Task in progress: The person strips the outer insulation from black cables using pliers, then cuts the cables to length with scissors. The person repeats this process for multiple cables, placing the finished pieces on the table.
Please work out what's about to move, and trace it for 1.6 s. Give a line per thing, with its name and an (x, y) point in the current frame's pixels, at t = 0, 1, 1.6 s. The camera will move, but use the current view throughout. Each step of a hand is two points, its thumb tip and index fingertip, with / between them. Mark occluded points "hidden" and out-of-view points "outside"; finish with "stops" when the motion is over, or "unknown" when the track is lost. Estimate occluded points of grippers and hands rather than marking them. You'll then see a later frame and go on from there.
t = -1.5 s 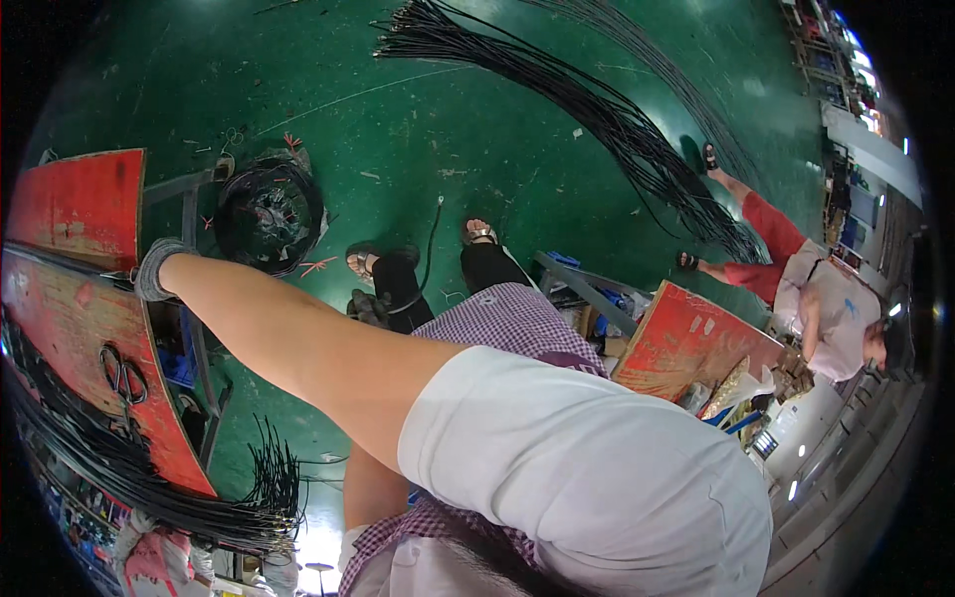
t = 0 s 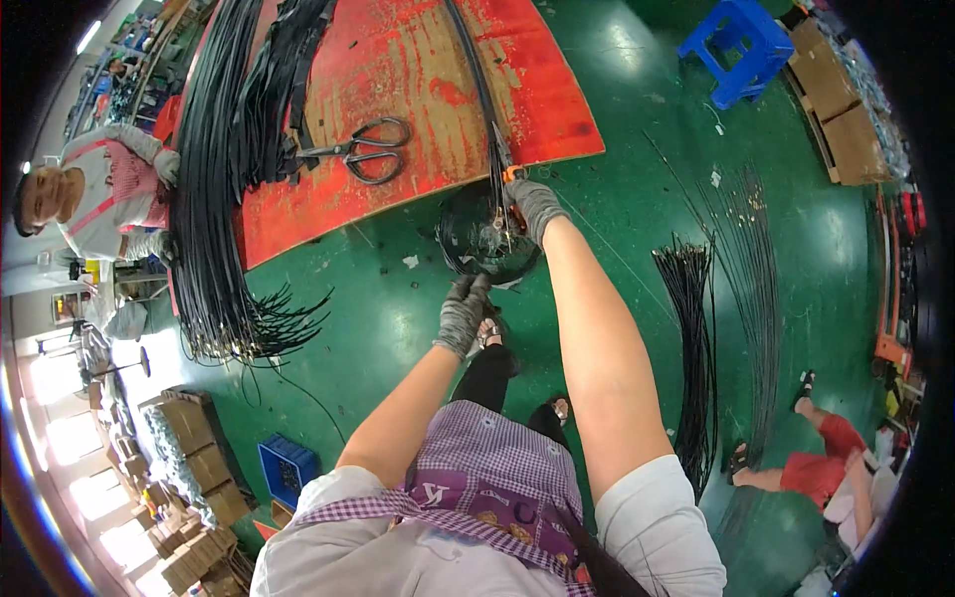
long black cable bunch: (483, 101) (453, 23) outside
orange-handled pliers: (510, 172) (521, 165) (499, 128)
left hand: (485, 279)/(487, 276) (473, 198)/(472, 195) (489, 144)/(481, 159)
right hand: (504, 185)/(510, 199) (520, 176)/(522, 181) (495, 143)/(497, 166)

